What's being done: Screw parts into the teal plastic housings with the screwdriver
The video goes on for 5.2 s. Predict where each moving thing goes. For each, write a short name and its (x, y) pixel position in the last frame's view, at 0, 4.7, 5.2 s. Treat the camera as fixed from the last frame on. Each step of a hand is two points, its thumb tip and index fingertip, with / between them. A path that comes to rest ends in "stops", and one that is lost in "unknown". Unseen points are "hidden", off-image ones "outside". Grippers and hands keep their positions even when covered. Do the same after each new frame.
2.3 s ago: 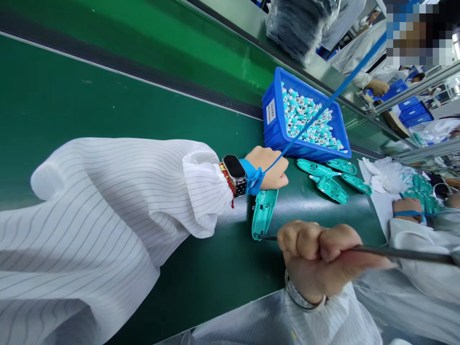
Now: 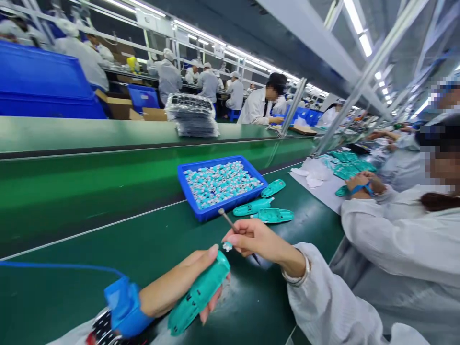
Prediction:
left hand: (221, 238)/(230, 275) outside unknown

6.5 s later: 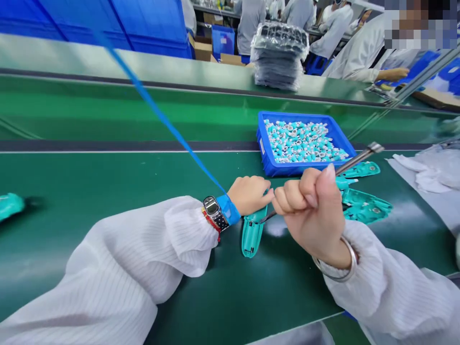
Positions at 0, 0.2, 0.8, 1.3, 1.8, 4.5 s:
metal screwdriver: (323, 179) (314, 180) (300, 178) (311, 192) (324, 195) (299, 217)
left hand: (272, 195)/(263, 197) (276, 198)/(267, 197) (278, 203)/(271, 202) (278, 191)/(269, 201) (276, 191)/(269, 198) unknown
right hand: (334, 161)/(316, 207) (318, 166)/(304, 207) (300, 175)/(287, 205) (312, 189)/(300, 216) (327, 189)/(311, 217) (303, 209)/(295, 235)

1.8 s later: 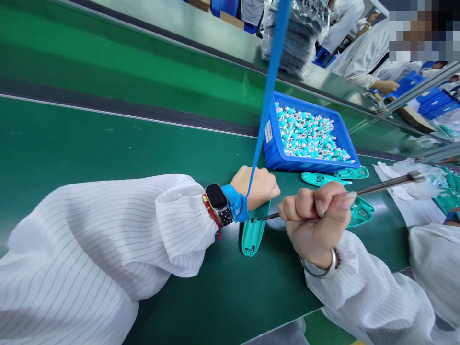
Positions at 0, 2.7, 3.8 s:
metal screwdriver: (345, 196) (313, 215) (360, 197)
right hand: (353, 190)/(322, 216) (322, 209)/(303, 233) (330, 203)/(320, 203)

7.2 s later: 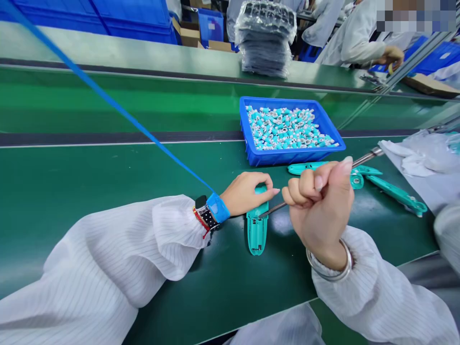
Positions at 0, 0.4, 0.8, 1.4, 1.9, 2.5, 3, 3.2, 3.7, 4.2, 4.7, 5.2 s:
metal screwdriver: (320, 183) (311, 184) (309, 181) (328, 178) (319, 180) (345, 224) (340, 237) (339, 242) (334, 255) (339, 213) (266, 129) (295, 119)
teal plastic housing: (257, 220) (258, 219) (260, 220) (261, 222) (261, 222) (261, 220) (263, 219) (263, 220) (265, 220) (261, 212) (263, 191) (257, 200)
right hand: (347, 157)/(322, 193) (336, 158)/(312, 195) (308, 181)/(285, 190) (344, 164)/(326, 188) (327, 170)/(308, 193) (357, 213)/(330, 235) unknown

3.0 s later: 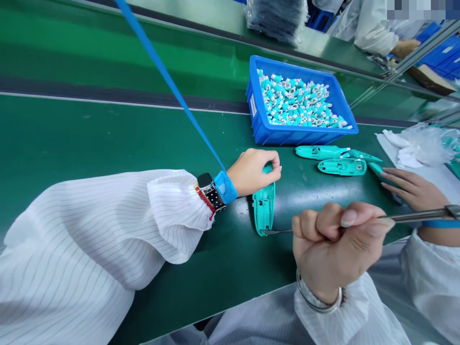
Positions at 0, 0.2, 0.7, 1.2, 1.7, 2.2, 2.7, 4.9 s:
metal screwdriver: (378, 221) (375, 226) (367, 239) (371, 196) (273, 104) (315, 91) (324, 184) (326, 190)
teal plastic housing: (264, 201) (264, 202) (265, 201) (260, 194) (263, 173) (257, 182) (252, 198) (299, 163)
small white and teal part: hidden hidden hidden hidden hidden (295, 111) (296, 181) hidden
left hand: (279, 170)/(276, 174) (280, 170)/(276, 175) (280, 169)/(277, 175) (284, 167)/(276, 171) (279, 153)/(272, 143) (281, 156)/(275, 150) (306, 203)/(280, 211) (82, 159)/(71, 141)

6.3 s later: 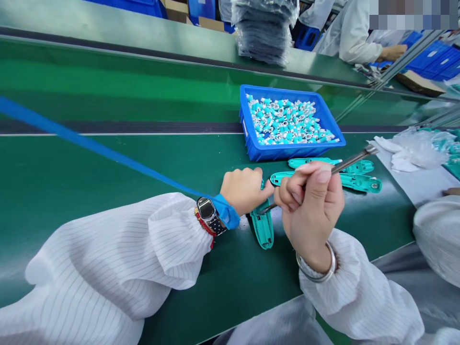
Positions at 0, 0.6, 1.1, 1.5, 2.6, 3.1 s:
metal screwdriver: (320, 178) (318, 179) (329, 194) (320, 192) (328, 193) (333, 188)
right hand: (322, 168)/(302, 177) (332, 166)/(312, 174) (308, 194)/(293, 192) (304, 194)/(289, 197) (316, 188)/(301, 195) (324, 183)/(309, 193)

